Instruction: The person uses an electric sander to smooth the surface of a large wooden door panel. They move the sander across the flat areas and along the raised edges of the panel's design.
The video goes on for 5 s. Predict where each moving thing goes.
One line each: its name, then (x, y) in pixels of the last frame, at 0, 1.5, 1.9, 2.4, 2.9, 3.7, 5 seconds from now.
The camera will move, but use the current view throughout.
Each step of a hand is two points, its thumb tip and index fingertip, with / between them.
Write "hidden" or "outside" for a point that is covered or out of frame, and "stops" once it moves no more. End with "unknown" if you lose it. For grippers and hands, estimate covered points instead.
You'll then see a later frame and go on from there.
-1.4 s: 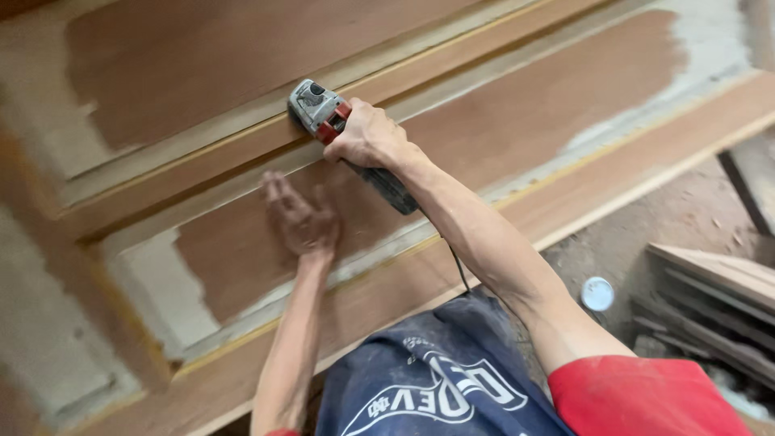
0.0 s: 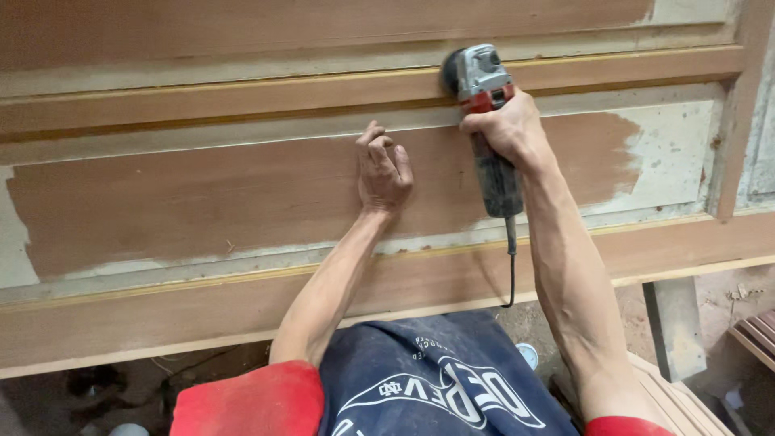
grey and red electric sander: (489, 131) (743, 123) outside (667, 109) (772, 110) (765, 221) outside
left hand: (400, 148)/(388, 140) (592, 133)/(587, 102) (594, 130)/(591, 104) (591, 126)/(589, 104) (592, 124)/(588, 106) (600, 134)/(601, 107) (670, 135)/(664, 83)
right hand: (465, 127)/(478, 107) (729, 117)/(735, 104) (769, 98)/(767, 87) (663, 103)/(672, 83) (757, 94)/(760, 87) (764, 203)/(757, 209) (772, 106)/(772, 106)

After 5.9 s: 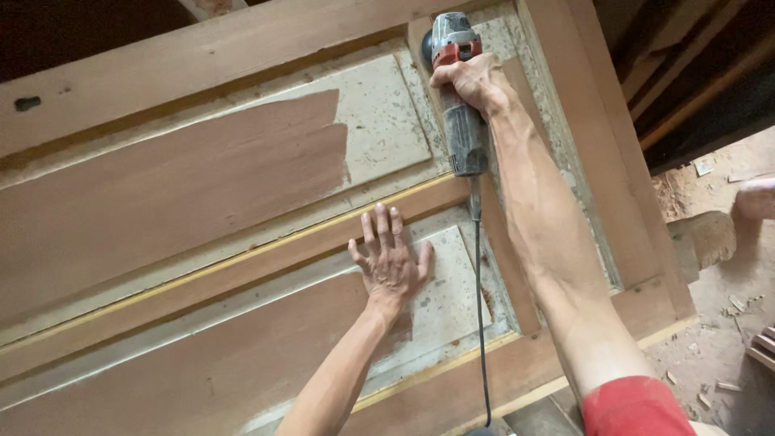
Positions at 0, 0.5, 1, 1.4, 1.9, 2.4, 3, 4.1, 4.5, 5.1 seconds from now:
grey and red electric sander: (459, 94) (445, 56) (473, 147) (515, 245) (568, 382) (526, 425) outside (457, 389) (447, 392) (473, 382)
left hand: (427, 244)/(391, 209) (427, 244)/(391, 208) (427, 245)/(391, 206) (425, 237)/(392, 202) (431, 233)/(391, 198) (435, 272)/(409, 230) (364, 407)/(360, 388) (458, 350)/(464, 329) (330, 330)/(318, 305) (336, 335)/(318, 306)
right hand: (436, 82)/(447, 78) (419, 42)/(425, 34) (453, 133)/(466, 133) (496, 230)/(504, 219) (548, 373)/(554, 367) (511, 417)/(529, 395) outside/(443, 403) (435, 375)/(451, 350) (433, 389)/(447, 365) (461, 376)/(474, 360)

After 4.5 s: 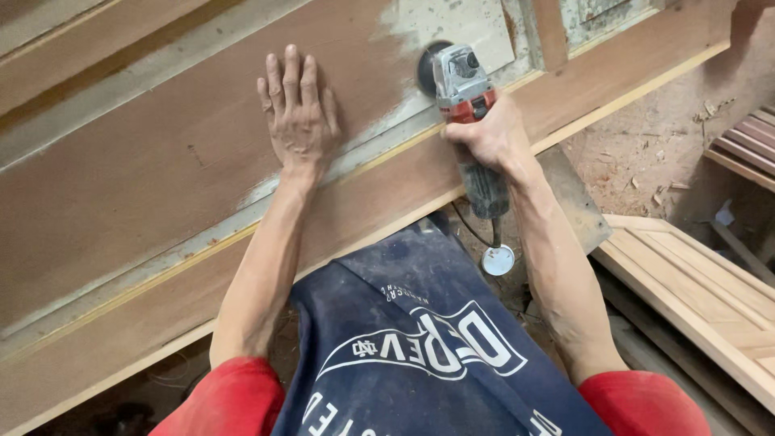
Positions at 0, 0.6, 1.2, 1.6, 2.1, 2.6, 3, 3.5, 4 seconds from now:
grey and red electric sander: (472, 128) (499, 119) (527, 105) (502, 121) (476, 129) (443, 152) (522, 105) (527, 96) (506, 65)
right hand: (458, 124)/(471, 101) (487, 110)/(499, 97) (499, 106)/(509, 96) (480, 115)/(487, 100) (440, 142)/(454, 119) (422, 156)/(443, 122) (499, 104)/(508, 97) (502, 93)/(507, 90) (470, 68)/(480, 61)

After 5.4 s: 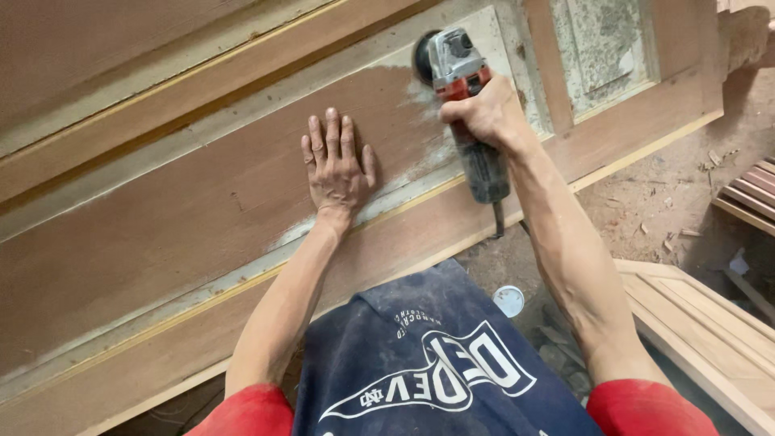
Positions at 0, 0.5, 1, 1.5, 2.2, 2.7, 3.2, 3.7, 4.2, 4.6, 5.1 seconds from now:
grey and red electric sander: (469, 115) (419, 112) (505, 70) (527, 84) (473, 139) (540, 143) (533, 95) (483, 93) (444, 104) (507, 79) (513, 81)
right hand: (454, 103)/(470, 78) (395, 118)/(413, 92) (481, 67)/(490, 64) (504, 75)/(510, 70) (459, 136)/(472, 117) (518, 141)/(526, 134) (510, 92)/(519, 87) (460, 92)/(472, 84) (419, 107)/(435, 84) (479, 75)/(494, 69) (487, 75)/(495, 68)

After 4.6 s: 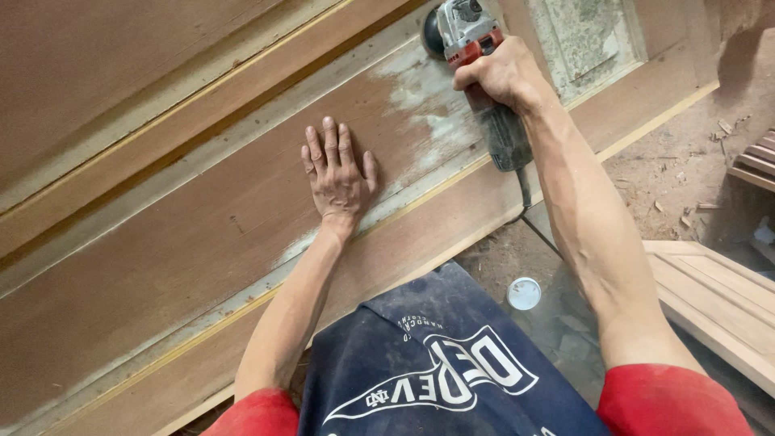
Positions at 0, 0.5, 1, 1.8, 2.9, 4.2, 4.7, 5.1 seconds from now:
grey and red electric sander: (484, 82) (490, 84) (486, 97) (530, 165) (476, 159) (411, 122) (495, 88) (475, 173)
right hand: (456, 82)/(471, 74) (464, 81)/(473, 73) (461, 94)/(471, 89) (505, 158)/(509, 147) (454, 159)/(468, 136) (391, 126)/(416, 97) (472, 79)/(485, 68) (455, 173)/(472, 140)

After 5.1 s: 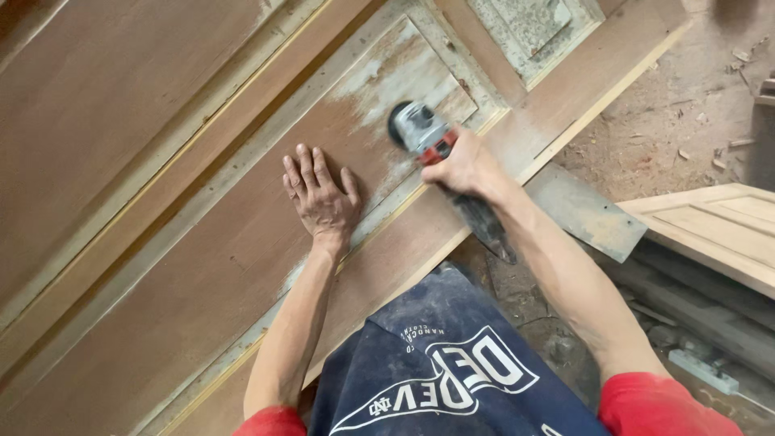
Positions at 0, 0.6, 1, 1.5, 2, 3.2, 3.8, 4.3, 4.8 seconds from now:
grey and red electric sander: (447, 171) (475, 155) (348, 266) (267, 351) (389, 258) (423, 235) (381, 258) (187, 420) (204, 419)
left hand: (344, 172)/(314, 150) (339, 172)/(314, 152) (333, 269)/(319, 249) (256, 352)/(251, 330) (384, 242)/(384, 228) (419, 216)/(421, 201) (367, 236)/(367, 218) (149, 421)/(154, 403) (173, 419)/(178, 400)
right hand: (425, 176)/(438, 140) (450, 159)/(459, 143) (339, 258)/(341, 227) (278, 349)/(287, 315) (379, 248)/(375, 223) (413, 223)/(418, 206) (362, 246)/(352, 231) (181, 416)/(192, 376) (205, 408)/(225, 381)

